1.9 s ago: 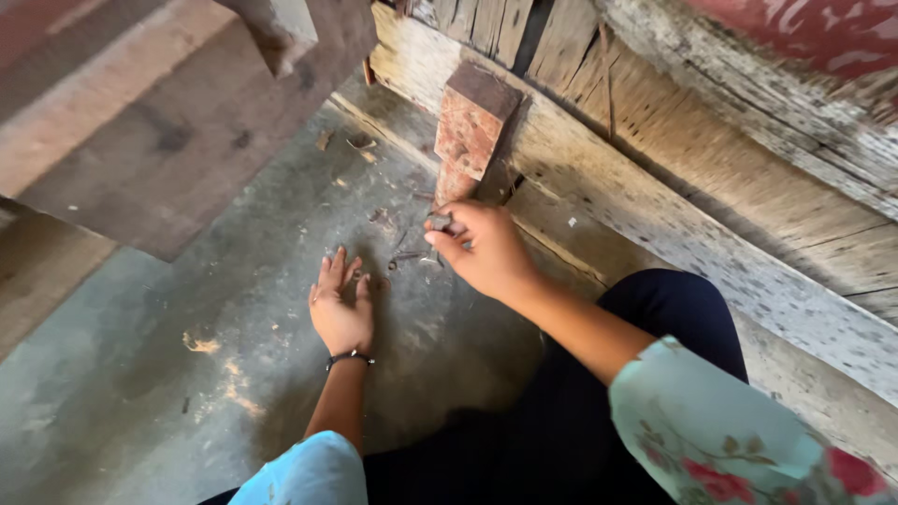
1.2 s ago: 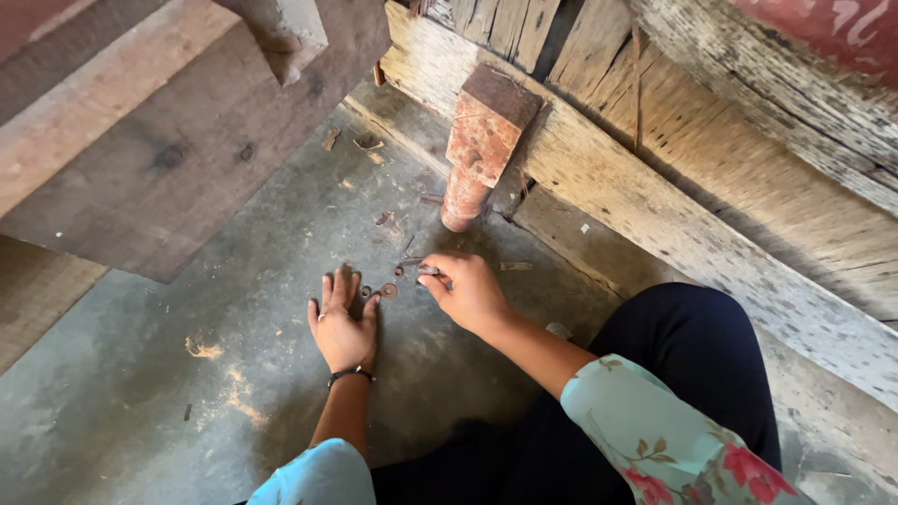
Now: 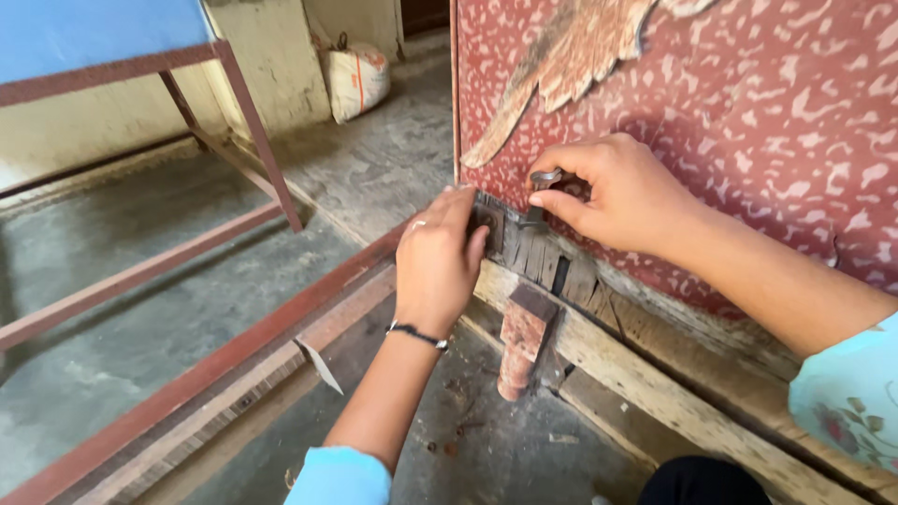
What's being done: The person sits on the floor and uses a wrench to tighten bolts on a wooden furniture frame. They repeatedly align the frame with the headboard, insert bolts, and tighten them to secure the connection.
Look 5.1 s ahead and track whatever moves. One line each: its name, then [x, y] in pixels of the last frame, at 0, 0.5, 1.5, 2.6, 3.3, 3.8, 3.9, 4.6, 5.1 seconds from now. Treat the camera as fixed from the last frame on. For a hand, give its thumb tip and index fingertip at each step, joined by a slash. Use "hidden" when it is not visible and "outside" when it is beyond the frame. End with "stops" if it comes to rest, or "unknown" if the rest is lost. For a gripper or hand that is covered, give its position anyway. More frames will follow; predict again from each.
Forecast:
left hand: [480, 234]/[467, 191] [480, 223]/[468, 212] [487, 214]/[465, 196] [481, 217]/[467, 197] [485, 221]/[468, 202] [485, 210]/[468, 196] [487, 215]/[468, 199] [484, 225]/[466, 198] [473, 220]/[466, 193]

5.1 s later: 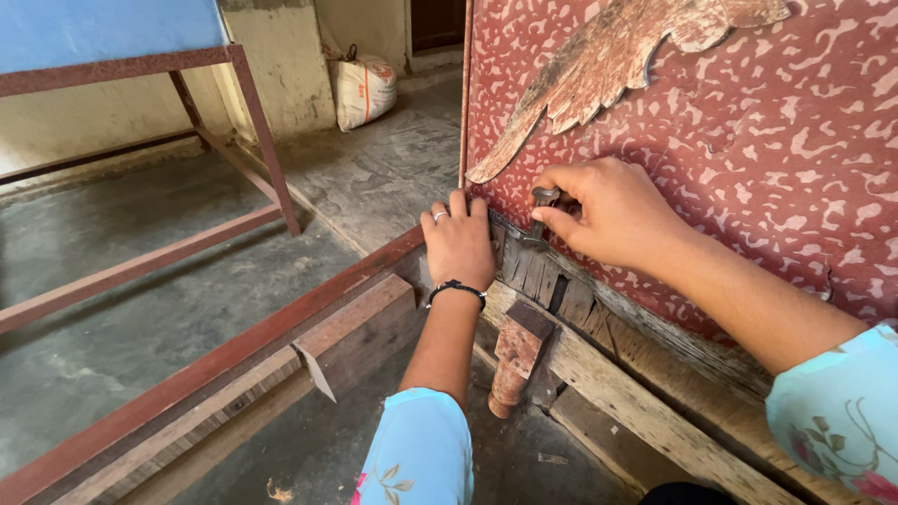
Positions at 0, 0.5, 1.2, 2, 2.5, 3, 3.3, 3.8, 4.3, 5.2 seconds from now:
steel open-ended wrench: [540, 215] [540, 214] [540, 216] [541, 219] [542, 220] [542, 216] [542, 215] [541, 218] [547, 239] [486, 433]
rusty round washer: hidden hidden hidden hidden hidden hidden hidden [409, 273] [467, 315] hidden
left hand: [479, 235]/[474, 208] [474, 232]/[473, 216] [489, 246]/[474, 219] [478, 242]/[469, 222] [466, 268]/[455, 235] [480, 267]/[462, 240] [468, 241]/[444, 221] [426, 288]/[393, 270] [482, 333]/[450, 312] [425, 490]/[411, 459]
right hand: [540, 215]/[541, 193] [539, 215]/[544, 198] [539, 216]/[543, 197] [538, 218]/[542, 199] [540, 220]/[542, 199] [543, 216]/[543, 201] [539, 217]/[538, 201] [538, 218]/[538, 199] [542, 243]/[548, 241] [476, 442]/[477, 434]

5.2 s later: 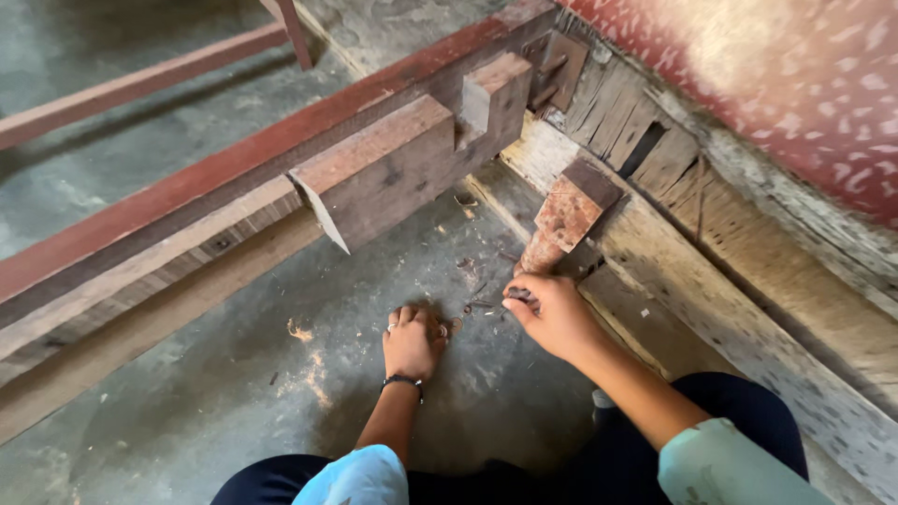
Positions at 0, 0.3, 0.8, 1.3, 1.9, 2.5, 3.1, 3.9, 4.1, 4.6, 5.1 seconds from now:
steel open-ended wrench: [518, 295] [506, 302] [499, 286] [545, 254] [550, 261] [540, 258] [481, 297] [469, 321] [468, 323] [494, 352] [494, 352]
left hand: [441, 340]/[428, 311] [443, 344]/[430, 319] [459, 312]/[443, 260] [480, 288]/[485, 219] [483, 272]/[483, 248] [480, 273]/[484, 219] [437, 313]/[444, 264] [433, 333]/[436, 296] [438, 334]/[435, 297] [499, 296]/[493, 237] [617, 149]/[629, 32]
right hand: [506, 303]/[507, 295] [497, 311]/[498, 306] [510, 286]/[508, 279] [554, 234]/[542, 233] [573, 231]/[543, 233] [563, 235]/[536, 237] [503, 287]/[504, 276] [486, 319]/[494, 312] [485, 331]/[493, 317] [505, 292]/[514, 232] [636, 148]/outside

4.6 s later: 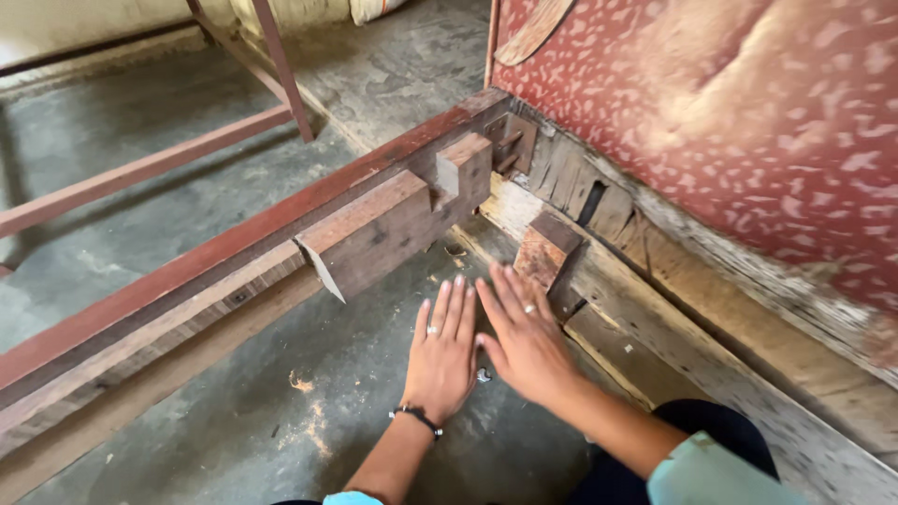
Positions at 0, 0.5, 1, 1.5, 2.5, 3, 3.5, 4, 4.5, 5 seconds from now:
red wooden bed side rail: [274, 250] [274, 250] [274, 250] [274, 250] [256, 240] [266, 246] [265, 245] [293, 245] [312, 233] [284, 246]
left hand: [478, 340]/[468, 287] [545, 210]/[537, 125] [489, 155]/[472, 86] [493, 157]/[449, 81] [483, 162]/[435, 113] [489, 171]/[433, 116] [486, 169]/[432, 115] [519, 147]/[473, 82] [501, 156]/[462, 90] [455, 202]/[417, 129]
right hand: [482, 335]/[484, 281] [556, 208]/[560, 100] [595, 116]/[611, 2] outside outside outside outside outside outside outside

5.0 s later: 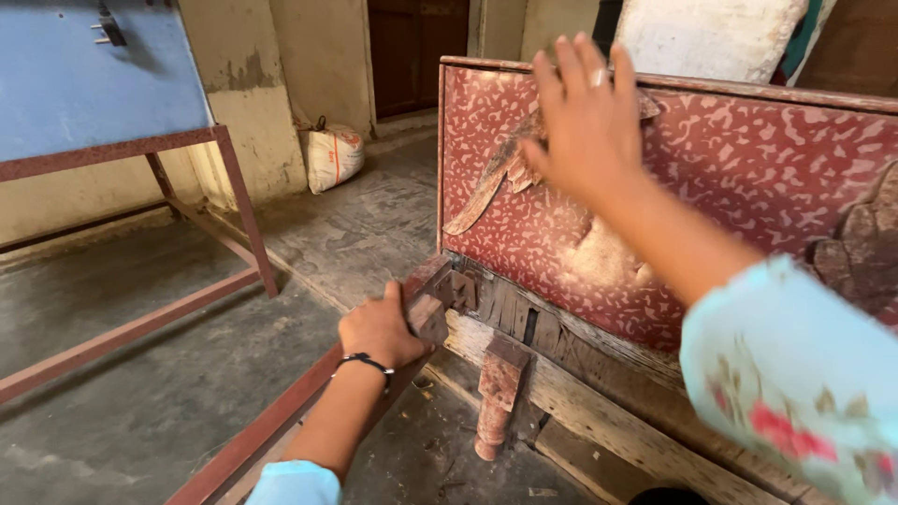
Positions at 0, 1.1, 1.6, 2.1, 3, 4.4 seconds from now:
red wooden bed side rail: [295, 410] [294, 416] [285, 428] [304, 407] [310, 392] [293, 461]
left hand: [430, 349]/[393, 292] [418, 369]/[393, 284] [421, 380]/[395, 279] [424, 381]/[397, 278] [402, 362]/[397, 278] [415, 426]/[401, 307]
right hand: [515, 140]/[542, 53] [415, 296]/[404, 304] [415, 309]/[409, 316] [418, 307]/[418, 316] [421, 312]/[414, 320] [423, 333]/[417, 343]

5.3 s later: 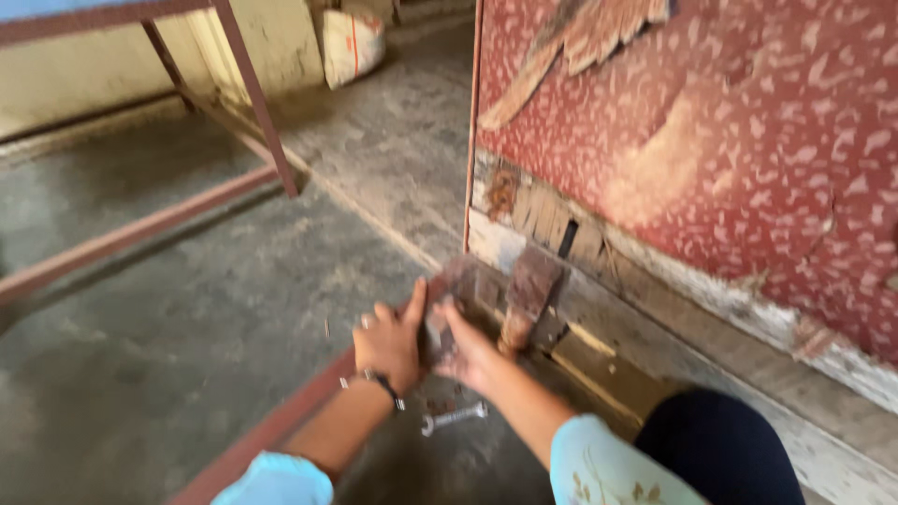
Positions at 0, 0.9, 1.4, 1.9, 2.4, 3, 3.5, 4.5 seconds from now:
red wooden bed side rail: [312, 400] [312, 414] [331, 429] outside stops
left hand: [414, 353]/[419, 277] [391, 370]/[404, 310] [408, 400]/[409, 339] [417, 365]/[407, 321] [418, 345]/[421, 306] [417, 341]/[417, 300] [423, 337]/[413, 283] [431, 339]/[403, 302]
right hand: [448, 302]/[430, 311] [425, 337]/[422, 338] [428, 371]/[439, 353] [420, 366]/[429, 348] [422, 347]/[428, 312] [419, 344]/[422, 304] [419, 332]/[422, 285] [440, 323]/[440, 306]

